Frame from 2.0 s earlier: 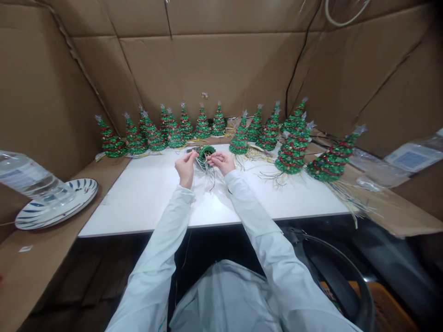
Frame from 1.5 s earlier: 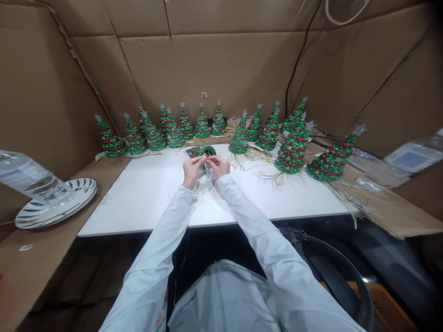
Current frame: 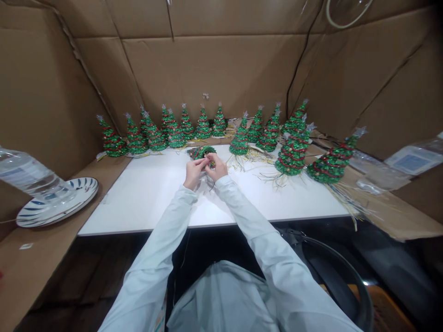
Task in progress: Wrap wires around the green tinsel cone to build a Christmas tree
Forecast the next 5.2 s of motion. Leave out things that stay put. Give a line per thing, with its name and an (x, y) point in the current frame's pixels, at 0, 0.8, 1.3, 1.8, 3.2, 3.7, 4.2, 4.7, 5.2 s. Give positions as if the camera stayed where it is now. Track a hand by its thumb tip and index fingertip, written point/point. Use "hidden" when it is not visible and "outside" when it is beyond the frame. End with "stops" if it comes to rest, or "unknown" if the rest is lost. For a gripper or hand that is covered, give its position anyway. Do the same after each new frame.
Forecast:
left hand: (209, 160)/(209, 159) (209, 162)/(209, 161) (198, 155)/(199, 155) (194, 152)/(195, 153) (199, 154)/(199, 155) (201, 155)/(202, 156) (202, 156)/(201, 155) (200, 155)/(200, 155) (198, 154)/(198, 154)
right hand: (207, 166)/(205, 157) (207, 166)/(205, 159) (215, 164)/(212, 158) (208, 174)/(208, 171) (205, 165)/(204, 167) stops

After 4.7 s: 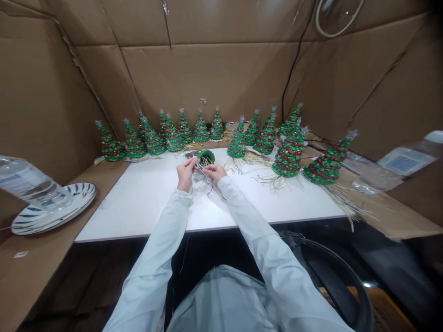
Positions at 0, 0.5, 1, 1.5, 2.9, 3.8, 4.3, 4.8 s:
right hand: (202, 170)/(202, 170) (203, 170)/(202, 168) (210, 179)/(208, 175) (213, 166)/(214, 160) (206, 166)/(203, 165) (212, 174)/(208, 173) stops

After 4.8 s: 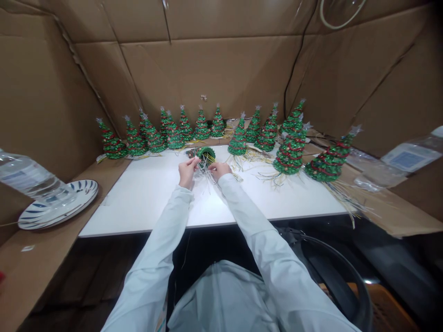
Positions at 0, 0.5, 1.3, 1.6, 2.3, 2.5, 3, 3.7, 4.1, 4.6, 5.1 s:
right hand: (211, 171)/(208, 169) (208, 163)/(207, 163) (202, 176)/(203, 170) (204, 167)/(207, 163) (206, 167)/(204, 166) (206, 168)/(204, 166) (200, 168)/(203, 163) (200, 164)/(199, 167) (200, 165)/(200, 167) (210, 167)/(208, 168) (209, 174)/(207, 171)

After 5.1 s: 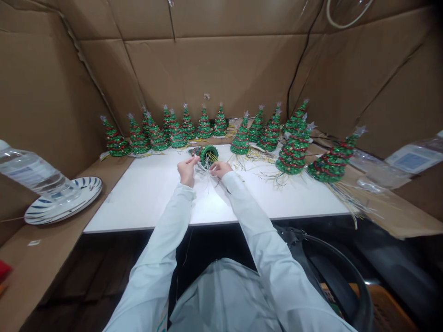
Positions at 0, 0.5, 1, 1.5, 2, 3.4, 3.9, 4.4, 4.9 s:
right hand: (211, 173)/(209, 170) (210, 179)/(207, 173) (212, 158)/(213, 159) (216, 165)/(217, 164) (207, 165)/(206, 165) (207, 170)/(206, 169) (214, 163)/(214, 168) unknown

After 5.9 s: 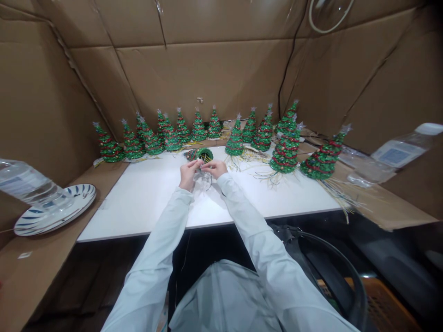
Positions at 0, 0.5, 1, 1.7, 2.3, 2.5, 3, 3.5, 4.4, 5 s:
left hand: (201, 161)/(201, 161) (200, 160)/(199, 160) (191, 158)/(191, 158) (199, 159)/(198, 159) (205, 164)/(203, 161) (206, 164)/(204, 162) (205, 164)/(203, 162) (199, 160)/(199, 161) (197, 159)/(196, 161) (195, 160)/(194, 160)
right hand: (202, 169)/(201, 167) (203, 171)/(202, 169) (212, 178)/(209, 176) (214, 160)/(211, 160) (207, 161)/(206, 160) (206, 161)/(207, 161) (205, 165)/(202, 163) (209, 175)/(205, 174) (203, 181)/(201, 181) (207, 169)/(205, 170)

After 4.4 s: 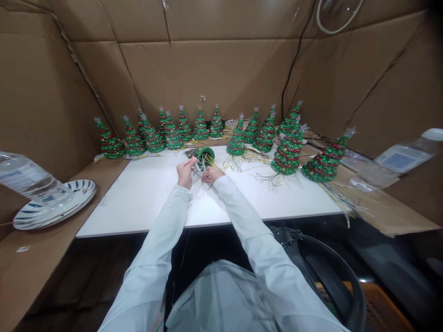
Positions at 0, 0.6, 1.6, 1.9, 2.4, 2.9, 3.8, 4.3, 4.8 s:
right hand: (204, 180)/(201, 180) (208, 169)/(206, 169) (202, 163)/(202, 163) (203, 163)/(201, 163) (203, 163)/(202, 162) (204, 164)/(202, 164) (211, 175)/(209, 173) (202, 175)/(200, 171) (194, 169)/(195, 169)

